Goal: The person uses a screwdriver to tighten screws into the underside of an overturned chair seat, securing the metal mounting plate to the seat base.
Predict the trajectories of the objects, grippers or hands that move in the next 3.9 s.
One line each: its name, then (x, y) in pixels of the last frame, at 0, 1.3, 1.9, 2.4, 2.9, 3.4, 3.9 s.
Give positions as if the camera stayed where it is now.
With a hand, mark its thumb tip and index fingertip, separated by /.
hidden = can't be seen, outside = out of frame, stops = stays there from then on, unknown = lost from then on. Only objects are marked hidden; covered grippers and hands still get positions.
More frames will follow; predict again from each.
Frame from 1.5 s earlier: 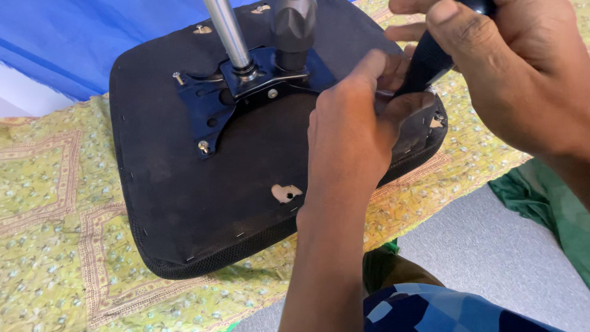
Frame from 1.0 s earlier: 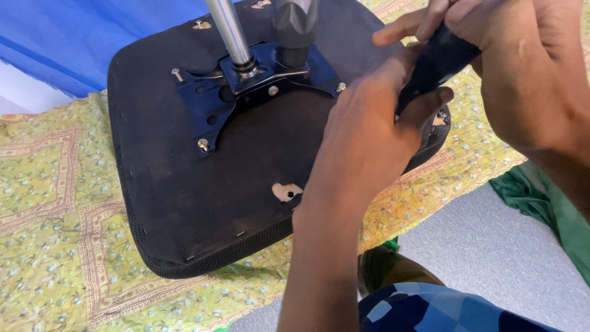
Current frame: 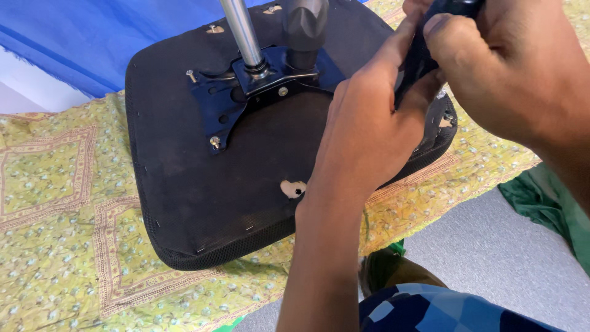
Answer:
black-handled screwdriver: (417, 66) (418, 51) (415, 57) (418, 61) (426, 54) (431, 61) (430, 63)
left hand: (434, 81)/(418, 20) (431, 57)/outside (437, 57)/(392, 5) (445, 61)/(417, 14) (452, 62)/(423, 29) (455, 69)/(424, 32) (453, 71)/(423, 50)
right hand: (440, 22)/(429, 29) outside/(433, 24) (412, 11)/(396, 1) (423, 18)/(405, 20) (457, 5)/(432, 29) (442, 17)/(431, 8) (443, 12)/(431, 11)

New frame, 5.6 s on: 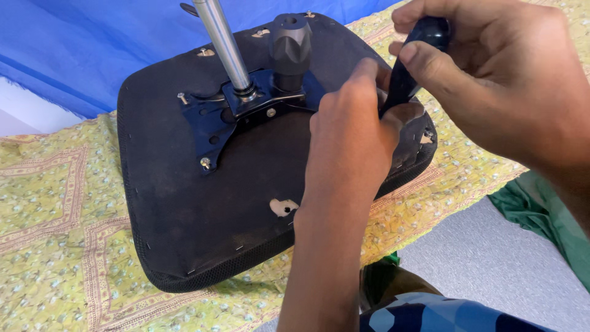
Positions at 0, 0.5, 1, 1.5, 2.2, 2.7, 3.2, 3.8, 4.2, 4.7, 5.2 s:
black-handled screwdriver: (404, 81) (396, 79) (399, 77) (395, 83) (391, 77) (399, 79) (404, 69) (397, 75) (404, 82) (408, 68) (401, 80)
left hand: (417, 105)/(391, 92) (405, 102)/(387, 95) (396, 97)/(392, 74) (405, 93)/(383, 73) (413, 78)/(380, 72) (410, 86)/(397, 58) (420, 70)/(390, 43) (420, 82)/(390, 57) (424, 92)/(403, 66) (431, 63)/(399, 27) (432, 69)/(400, 34)
right hand: (408, 52)/(399, 26) (401, 55)/(404, 17) (406, 44)/(396, 17) (399, 59)/(393, 28) (399, 45)/(395, 24) (400, 58)/(399, 34) (412, 50)/(408, 30) (416, 55)/(412, 31) (420, 58)/(410, 26) (432, 46)/(406, 30) (415, 52)/(423, 35)

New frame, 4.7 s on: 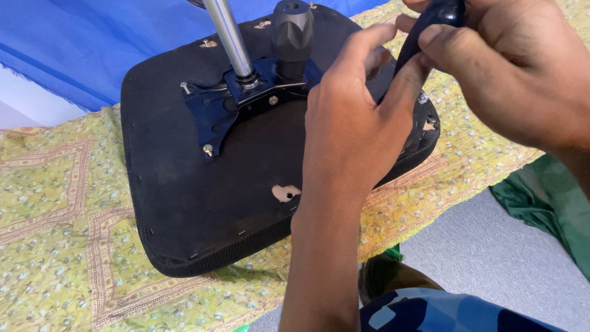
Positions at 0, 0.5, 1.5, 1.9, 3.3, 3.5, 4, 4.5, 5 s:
black-handled screwdriver: (411, 53) (404, 66) (401, 64) (400, 60) (409, 72) (409, 75) (420, 62) (425, 64) (418, 71)
left hand: (435, 47)/(403, 11) (436, 54)/(404, 18) (420, 77)/(392, 31) (412, 71)/(389, 38) (393, 83)/(386, 51) (387, 81)/(385, 50) (410, 80)/(398, 27) (415, 76)/(399, 38) (421, 88)/(401, 44)
right hand: (436, 30)/(410, 15) (419, 37)/(427, 20) (425, 43)/(424, 10) (418, 42)/(429, 9) (444, 32)/(435, 11) (429, 38)/(433, 14) (467, 28)/(442, 6) (449, 30)/(445, 11) (464, 36)/(456, 39)

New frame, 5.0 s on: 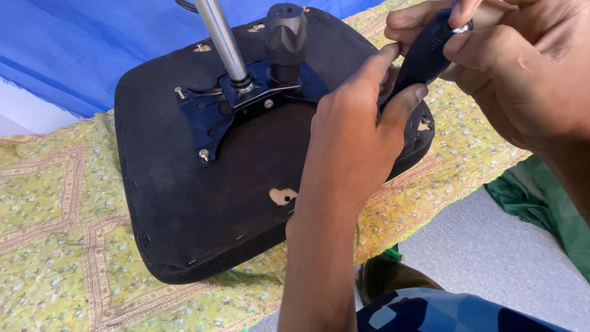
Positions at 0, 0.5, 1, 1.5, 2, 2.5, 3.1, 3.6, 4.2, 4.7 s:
black-handled screwdriver: (415, 72) (411, 70) (416, 57) (403, 59) (402, 60) (413, 59) (424, 65) (427, 74) (417, 68) (411, 72)
left hand: (419, 89)/(398, 47) (426, 85)/(396, 60) (429, 70)/(414, 37) (431, 72)/(401, 38) (424, 83)/(393, 55) (430, 78)/(413, 51) (417, 93)/(407, 79) (420, 101)/(400, 83) (414, 93)/(402, 74) (425, 93)/(399, 65)
right hand: (459, 38)/(452, 41) (430, 42)/(445, 24) (437, 34)/(433, 8) (436, 37)/outside (418, 42)/(428, 5) (434, 61)/(435, 7) (452, 74)/(441, 26) (460, 52)/(439, 30) (435, 52)/(425, 18) (428, 48)/(423, 15)

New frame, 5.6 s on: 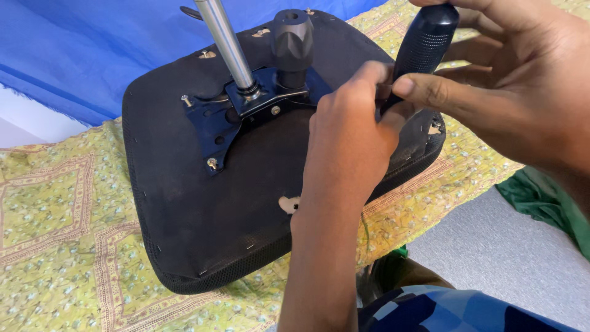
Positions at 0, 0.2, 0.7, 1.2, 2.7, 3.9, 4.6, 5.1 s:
black-handled screwdriver: (407, 74) (408, 84) (431, 75) (474, 80) (451, 102) (341, 133) (323, 162) (325, 161)
silver screw: (212, 163) (212, 163) (212, 163) (212, 163) (212, 163) (226, 162) (259, 165) (264, 173)
left hand: (410, 103)/(392, 92) (423, 124)/(397, 87) (374, 163)/(367, 145) (366, 159)/(365, 154) (233, 164)/(212, 155) (242, 152)/(224, 161) (262, 168)/(263, 162) (265, 177)/(267, 170)
right hand: (409, 80)/(413, 11) (414, 73)/(413, 16) (455, 31)/(448, 35) (485, 29)/(485, 20) (424, 117)/(441, 92) (316, 159)/(318, 128) (273, 176)/(272, 158) (279, 180)/(276, 165)

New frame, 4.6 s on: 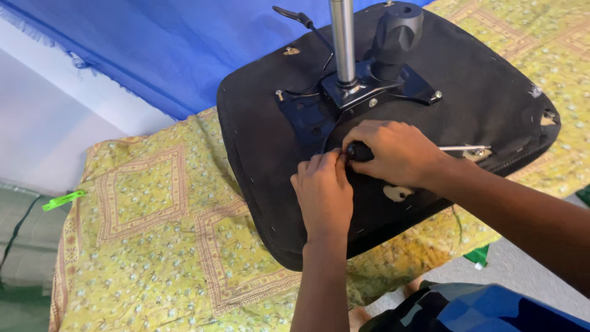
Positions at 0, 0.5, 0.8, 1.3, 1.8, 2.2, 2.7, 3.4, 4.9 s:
black-handled screwdriver: (406, 150) (409, 149) (415, 149) (426, 156) (408, 159) (413, 159) (409, 166) (403, 171) (522, 148)
silver screw: (343, 154) (350, 163) (358, 165) (372, 177) (378, 177) (382, 177) (377, 181) (371, 188) (372, 190)
left hand: (341, 158)/(339, 153) (345, 167)/(345, 160) (353, 171)/(354, 166) (368, 183)/(367, 178) (376, 186)/(372, 183) (380, 186)/(374, 182) (375, 190)/(369, 184) (330, 165)/(318, 152) (283, 205)/(261, 196)
right hand: (352, 166)/(350, 148) (360, 169)/(355, 155) (367, 172)/(356, 154) (374, 187)/(371, 172) (382, 183)/(374, 163) (386, 185)/(377, 163) (381, 189)/(374, 167) (366, 199)/(372, 177) (446, 193)/(451, 156)

